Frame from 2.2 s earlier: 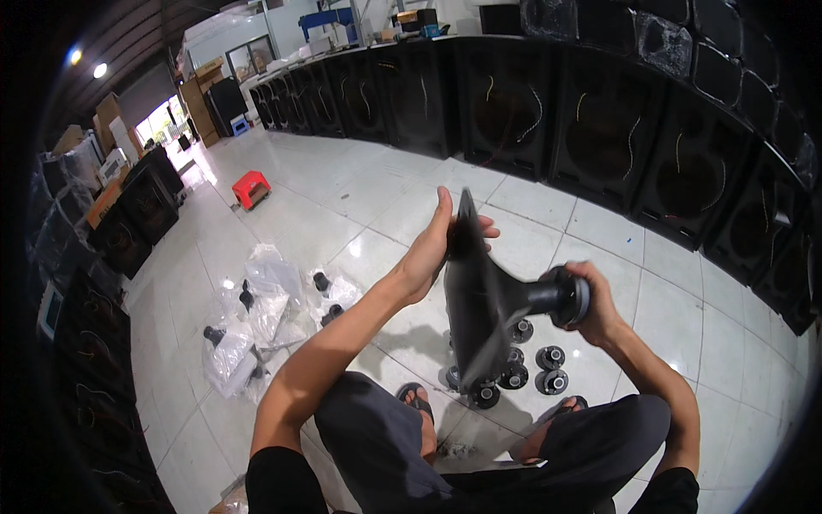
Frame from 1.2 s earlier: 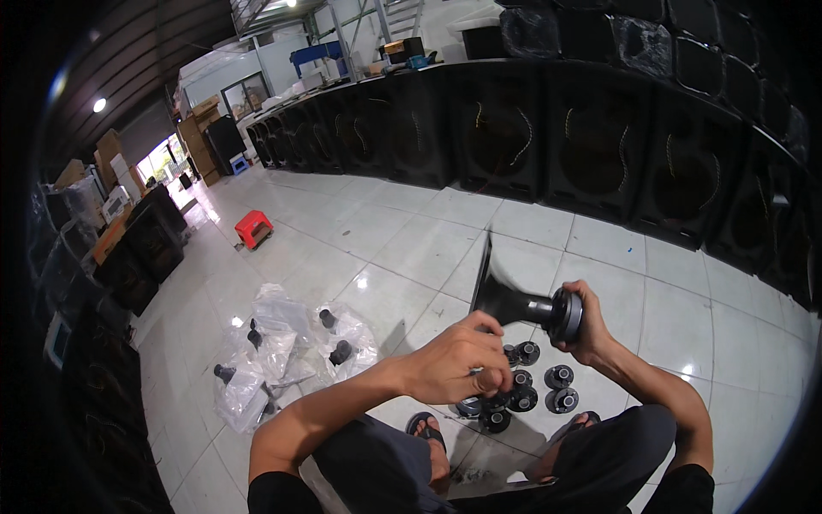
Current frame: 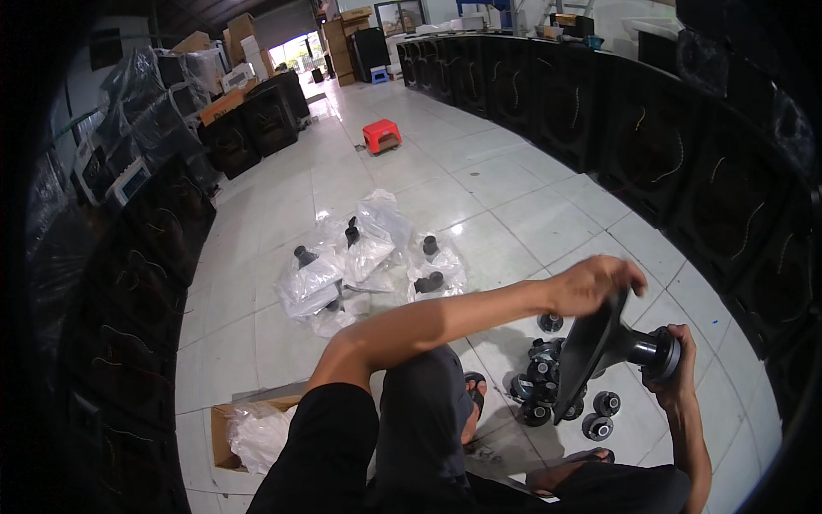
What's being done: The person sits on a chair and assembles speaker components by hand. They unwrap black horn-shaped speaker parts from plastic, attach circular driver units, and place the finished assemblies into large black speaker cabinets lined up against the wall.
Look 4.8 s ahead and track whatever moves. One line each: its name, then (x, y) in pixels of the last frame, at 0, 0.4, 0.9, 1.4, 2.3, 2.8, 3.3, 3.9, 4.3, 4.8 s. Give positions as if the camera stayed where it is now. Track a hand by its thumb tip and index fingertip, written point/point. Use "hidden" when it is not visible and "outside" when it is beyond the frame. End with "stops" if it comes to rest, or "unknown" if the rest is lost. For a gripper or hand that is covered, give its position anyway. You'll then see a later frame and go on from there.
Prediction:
black speaker horn with round driver: (610, 344) (667, 273) (612, 324) (661, 280) (661, 289) (634, 317) (635, 305) (617, 322) (621, 329) (577, 280)
left hand: (628, 292)/(634, 294) (606, 336)/(616, 333) (600, 217)/(625, 270) (596, 243)/(618, 324) (594, 235)/(605, 327) (598, 285)/(595, 366) (597, 236)/(611, 275) (583, 246)/(603, 284) (626, 219)/(604, 263) (591, 287)/(595, 275)
right hand: (679, 321)/(660, 339) (721, 316)/(698, 318) (687, 327)/(663, 328) (714, 325)/(695, 317) (716, 330)/(701, 317) (684, 369)/(689, 329) (696, 338)/(670, 320) (691, 326)/(668, 308) (698, 336)/(672, 307) (663, 326)/(671, 276)

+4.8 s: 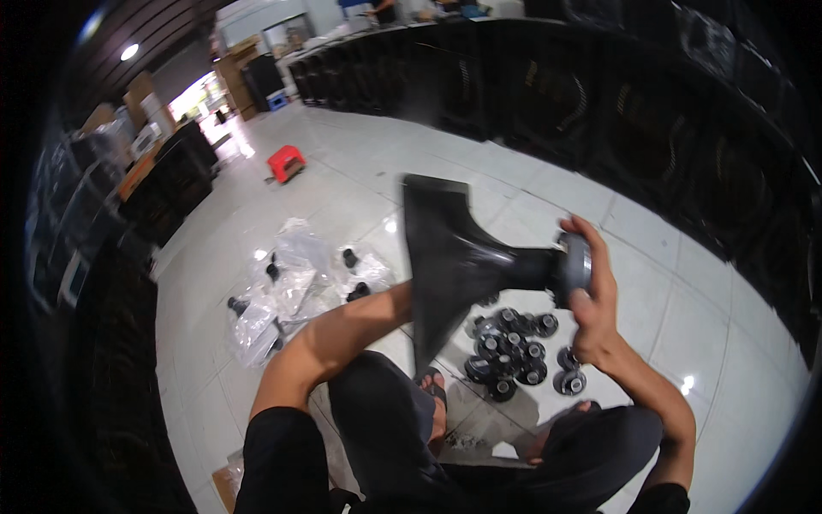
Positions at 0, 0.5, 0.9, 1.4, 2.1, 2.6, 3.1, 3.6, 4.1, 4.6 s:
black speaker horn with round driver: (469, 263) (519, 279) (500, 277) (505, 228) (575, 319) (675, 389) (678, 408) (665, 404) stops
black speaker horn: (358, 293) (358, 293) (358, 293) (358, 293) (358, 293) (358, 293) (358, 293) (358, 293) (358, 293) (376, 293)
round speaker driver: (570, 382) (570, 382) (570, 382) (570, 382) (570, 382) (570, 382) (570, 382) (579, 381) (612, 373) (581, 397)
clear plastic bag with white wrap: (372, 285) (372, 285) (372, 285) (372, 285) (372, 285) (372, 285) (372, 285) (372, 285) (372, 285) (390, 305)
left hand: (500, 261)/(504, 247) (525, 247)/(550, 254) (505, 225)/(539, 240) (490, 190)/(522, 215) (539, 268)/(523, 282) (514, 307)/(501, 306) (530, 319)/(518, 317) (516, 197)/(507, 185) (374, 307)/(372, 311) (380, 292)/(364, 289)
right hand: (578, 288)/(581, 228) (589, 331)/(609, 249) (603, 322)/(621, 270) (627, 245)/(613, 219) (609, 304)/(607, 305) (687, 406)/(687, 404) (682, 445)/(670, 449) (569, 395)/(600, 370) (603, 375)/(621, 368) (572, 409)/(598, 395)

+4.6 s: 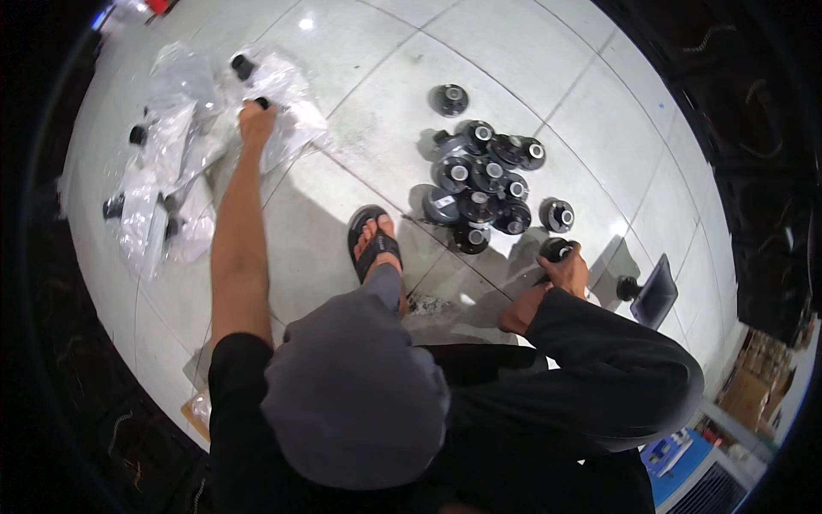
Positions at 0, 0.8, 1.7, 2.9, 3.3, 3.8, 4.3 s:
black speaker horn: (266, 113) (453, 97) (590, 223) (600, 191) (622, 283) (636, 293) (632, 286)
round speaker driver: (556, 252) (568, 273) stops
clear plastic bag with white wrap: (289, 128) (537, 129) (580, 289) (567, 234) (630, 234) (602, 183) (588, 250)
left hand: (279, 104)/(258, 105) (463, 114)/(430, 47) (510, 272)/(572, 226) (522, 235)/(560, 225) (523, 262)/(552, 265) (539, 287)/(557, 290) (539, 249)/(572, 238)
right hand: (544, 263)/(573, 252) (603, 216)/(612, 196) (600, 279)/(619, 234) (607, 212)/(598, 203) (638, 233)/(652, 139) (662, 173)/(658, 142) (676, 172)/(667, 180)

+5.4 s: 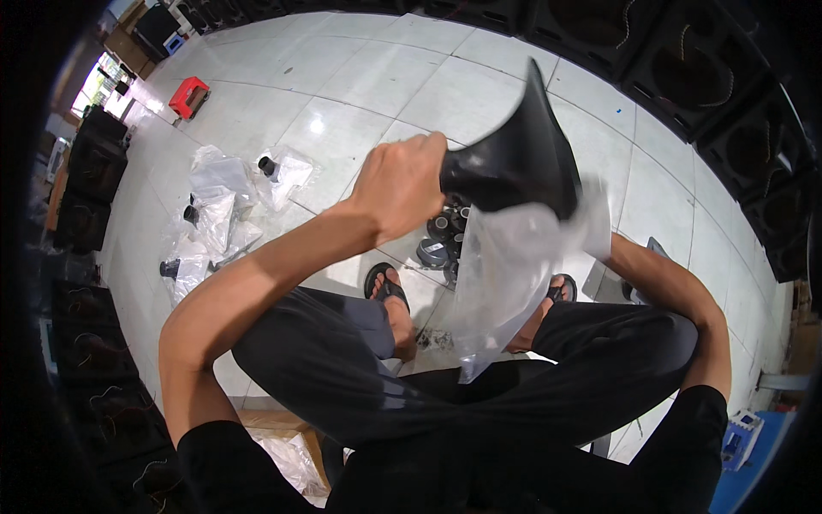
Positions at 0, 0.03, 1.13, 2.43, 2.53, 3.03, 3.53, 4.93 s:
black speaker horn: (520, 161) (512, 143) (533, 129) (561, 148) (561, 152) (528, 174) (476, 163) (467, 177)
round speaker driver: hidden hidden (531, 266) (531, 266) (531, 266) (531, 266) (531, 266) (650, 82)
clear plastic bag with white wrap: (511, 272) (514, 262) (432, 154) (297, 445) (292, 445) (274, 455) stops
left hand: (435, 181)/(433, 158) (433, 176)/(429, 152) (397, 73)/(397, 79) (307, 422)/(293, 419) (307, 423)/(294, 420) (238, 446)/(239, 446) (245, 123)/(307, 120) (425, 97)/(447, 116)
right hand: (524, 192)/(516, 183) (528, 180)/(521, 172) (588, 106)/(569, 121) (581, 117)/(580, 117) (579, 119)/(579, 118) (555, 143)/(547, 158) (557, 106)/(527, 120) (656, 98)/(641, 55)

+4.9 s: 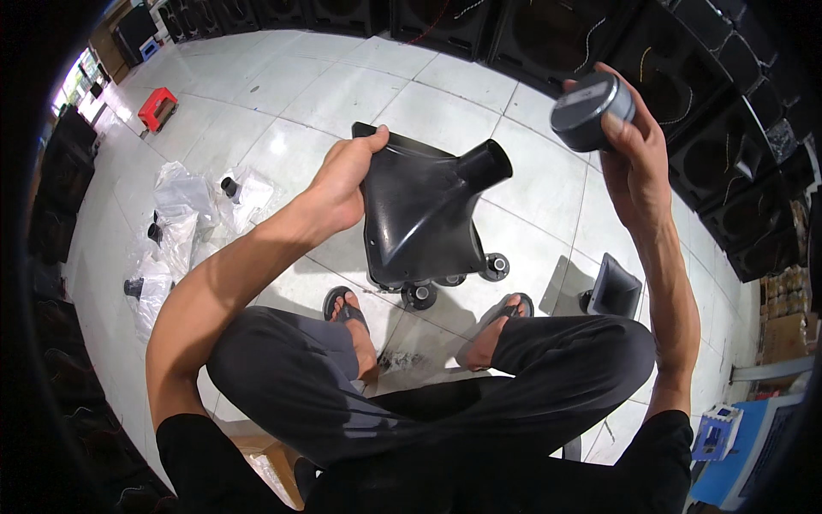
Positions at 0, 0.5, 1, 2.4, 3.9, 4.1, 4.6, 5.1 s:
black speaker horn: (421, 206) (451, 206) (468, 179) (404, 203) (391, 206) stops
round speaker driver: (592, 112) (543, 102) (583, 114) (532, 220) (496, 204) (495, 197) (489, 208) (481, 214)
left hand: (383, 129)/(404, 147) (404, 114)/(426, 135) (417, 87)/(443, 113) (406, 119)/(396, 159) (383, 118)/(388, 151) (375, 116)/(381, 150) (382, 119)/(384, 154) (383, 124)/(386, 158)
right hand: (600, 125)/(589, 84) (567, 125)/(560, 75) (584, 166)/(614, 67) (542, 200)/(534, 191) (535, 171)/(523, 212) (494, 251)/(511, 162) (502, 229)/(502, 194) (507, 201)/(513, 228)

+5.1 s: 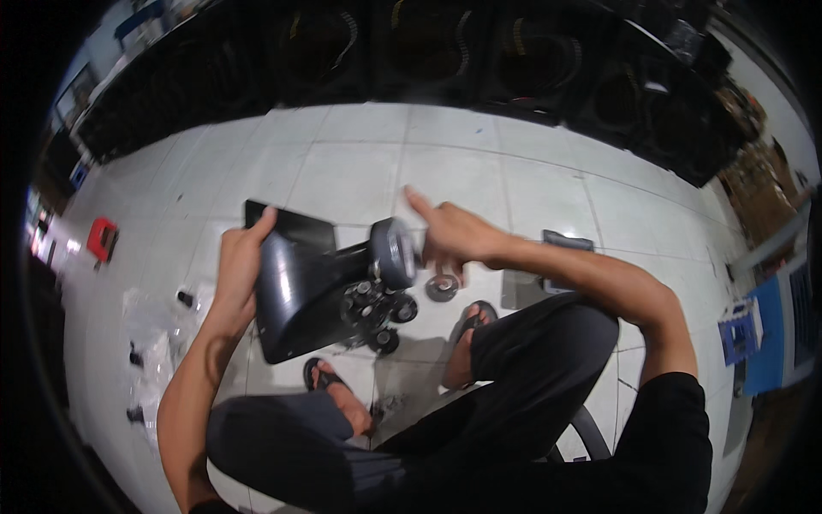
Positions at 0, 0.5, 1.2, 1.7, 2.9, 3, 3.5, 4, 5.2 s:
black speaker horn with round driver: (566, 247) (566, 247) (566, 247) (566, 247) (566, 247) (566, 247) (566, 247) (577, 270) (602, 77)
black speaker horn: (302, 280) (312, 278) (313, 279) (319, 285) (302, 193) (290, 189) (277, 139) (301, 179) (328, 200)
round speaker driver: (392, 253) (405, 246) (409, 242) (410, 243) (501, 220) (503, 206) (446, 116) (368, 175) (364, 216)
left hand: (274, 209)/(288, 237) (282, 204)/(294, 233) (285, 202)/(297, 230) (287, 208)/(298, 235) (298, 175)/(326, 193) (298, 179)/(321, 195) (261, 152)/(259, 155) (291, 161)/(285, 195) (330, 199)/(323, 211)
right hand: (406, 234)/(426, 253) (420, 233)/(439, 233) (407, 226)/(416, 214) (411, 291)/(396, 206) (475, 268)/(482, 173) (487, 242)/(490, 150) (431, 109)/(438, 64) (547, 239)/(551, 217) (596, 82)/(597, 74)

